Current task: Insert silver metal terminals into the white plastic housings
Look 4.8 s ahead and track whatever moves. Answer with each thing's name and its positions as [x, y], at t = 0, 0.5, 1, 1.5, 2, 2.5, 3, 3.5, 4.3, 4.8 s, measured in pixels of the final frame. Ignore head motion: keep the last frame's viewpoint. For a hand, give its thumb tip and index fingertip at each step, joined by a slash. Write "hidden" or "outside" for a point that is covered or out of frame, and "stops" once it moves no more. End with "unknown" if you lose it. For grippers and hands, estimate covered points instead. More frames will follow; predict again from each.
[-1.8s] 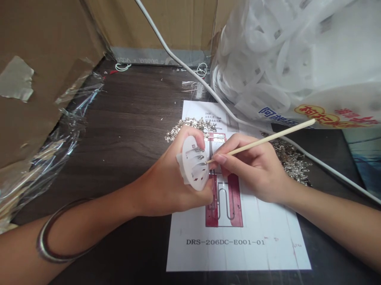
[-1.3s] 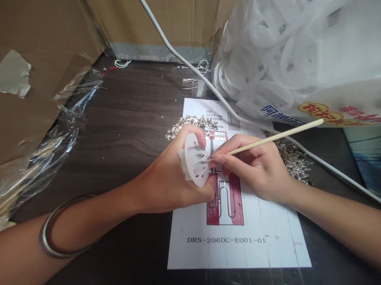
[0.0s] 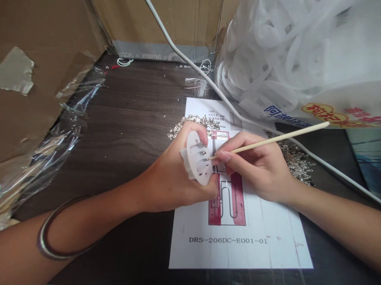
white oval plastic housing with metal terminals: [198, 158] [198, 160] [201, 160] [197, 154] [194, 149] [194, 148] [198, 151] [195, 150] stops
thin wooden stick: [269, 141] [270, 144] [268, 143] [270, 142] [273, 149] [271, 145] [267, 141] [265, 142] [266, 141] [270, 143]
left hand: [216, 181]/[206, 148] [215, 181]/[205, 150] [218, 179]/[209, 148] [218, 176]/[207, 144] [215, 170]/[201, 137] [215, 171]/[200, 137] [217, 173]/[204, 141] stops
right hand: [216, 154]/[219, 161] [214, 159]/[214, 163] [214, 161]/[215, 167] [217, 150]/[216, 157] [217, 151]/[213, 152] [217, 148]/[212, 148] [213, 145]/[213, 151] [213, 147]/[211, 152] [209, 150]/[209, 159] [210, 152]/[209, 156]

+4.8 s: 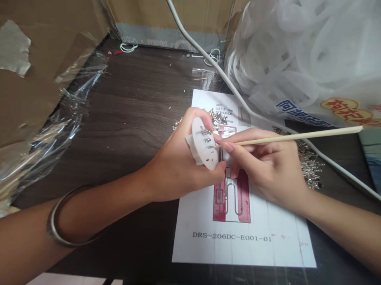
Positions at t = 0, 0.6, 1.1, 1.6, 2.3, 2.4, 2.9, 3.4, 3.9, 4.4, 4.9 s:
thin wooden stick: [288, 138] [281, 139] [279, 133] [263, 130] [265, 132] [266, 132] [274, 131] [271, 127] [272, 127] [272, 127] [281, 128]
left hand: [223, 167]/[212, 132] [223, 167]/[215, 134] [217, 167]/[213, 135] [216, 175]/[219, 141] [215, 175]/[219, 143] [214, 174]/[219, 143] [221, 173]/[213, 144] [218, 171]/[215, 139] [219, 172]/[215, 141] [220, 173]/[216, 140] [224, 173]/[219, 137]
right hand: [220, 146]/[218, 150] [220, 146]/[220, 150] [221, 140]/[221, 149] [217, 145]/[226, 152] [216, 148]/[228, 160] [216, 148]/[229, 161] [214, 152]/[226, 162] [214, 149]/[225, 157] [213, 150]/[225, 157] [214, 150]/[225, 158] [226, 140]/[235, 150]

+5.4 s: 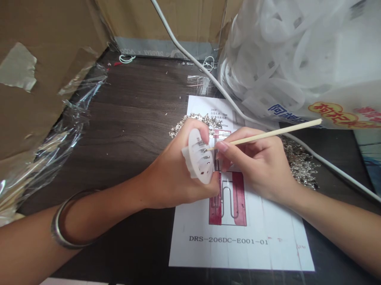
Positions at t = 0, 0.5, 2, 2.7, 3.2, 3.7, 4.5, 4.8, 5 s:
thin wooden stick: [266, 135] [270, 136] [267, 136] [270, 137] [266, 141] [266, 141] [271, 141] [273, 140] [273, 137]
right hand: [211, 146]/[219, 155] [211, 148]/[217, 157] [211, 153]/[217, 164] [211, 150]/[217, 162] [217, 153]/[218, 159] [215, 153]/[218, 158] [214, 155]/[215, 161] stops

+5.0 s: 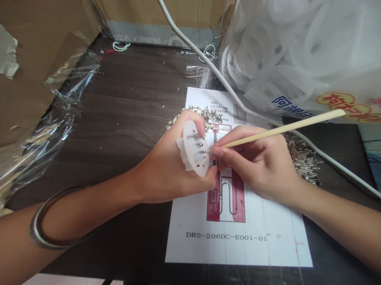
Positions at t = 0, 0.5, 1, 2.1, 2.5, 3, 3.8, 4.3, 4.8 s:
white oval plastic housing with metal terminals: [194, 148] [194, 148] [195, 148] [200, 155] stops
thin wooden stick: [277, 131] [277, 131] [287, 136] [276, 131] [274, 133] [275, 134] [273, 135] [276, 138] [281, 137]
left hand: [214, 171]/[204, 139] [215, 172]/[204, 138] [217, 170]/[204, 137] [213, 179]/[222, 136] [213, 177]/[222, 137] [213, 178]/[221, 136] [218, 181]/[228, 148] [218, 186]/[225, 153] [215, 182]/[227, 152]
right hand: [212, 149]/[212, 156] [211, 150]/[211, 155] [229, 145]/[229, 146] [233, 136]/[226, 137] [229, 138]/[222, 140] [227, 139]/[221, 142] [223, 144]/[218, 149] [221, 145]/[216, 153] [224, 144]/[216, 146]

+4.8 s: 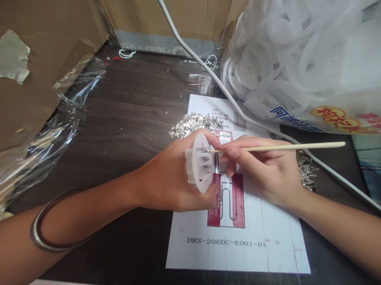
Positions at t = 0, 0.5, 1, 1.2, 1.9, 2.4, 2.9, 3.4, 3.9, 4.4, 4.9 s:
white oval plastic housing with metal terminals: [201, 163] [200, 161] [199, 163] [200, 164] [200, 163] [200, 167] [206, 174] stops
thin wooden stick: [279, 147] [271, 149] [270, 149] [266, 141] [266, 145] [268, 146] [271, 147] [267, 151] [270, 149] [270, 149] [268, 147]
left hand: [217, 188]/[229, 160] [219, 185]/[227, 154] [220, 189]/[220, 157] [216, 189]/[221, 155] [211, 187]/[219, 155] [215, 190]/[221, 161] [238, 235]/[221, 164] [246, 219]/[221, 185] [245, 206]/[225, 186] [236, 200]/[221, 178] [221, 196]/[218, 177]
right hand: [225, 151]/[218, 154] [222, 151]/[215, 149] [222, 150]/[216, 152] [221, 147]/[224, 149] [221, 148]/[223, 165] [223, 149]/[223, 164] [227, 150]/[227, 167] [229, 150]/[225, 172] [227, 149]/[225, 171] [222, 154]/[224, 172] [220, 153]/[222, 172]

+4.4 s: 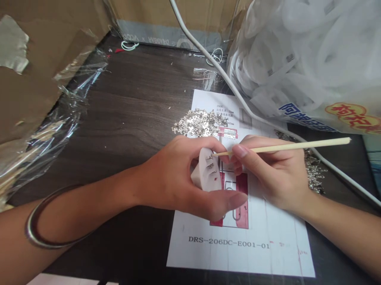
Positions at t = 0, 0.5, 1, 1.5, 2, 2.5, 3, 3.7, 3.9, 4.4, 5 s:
left hand: [243, 200]/[227, 176] [226, 195]/[223, 176] [226, 191]/[226, 173] [226, 186]/[230, 176] [226, 188]/[226, 176] [229, 187]/[224, 175] [230, 186]/[224, 171] [232, 186]/[226, 172] [234, 186]/[226, 172] stops

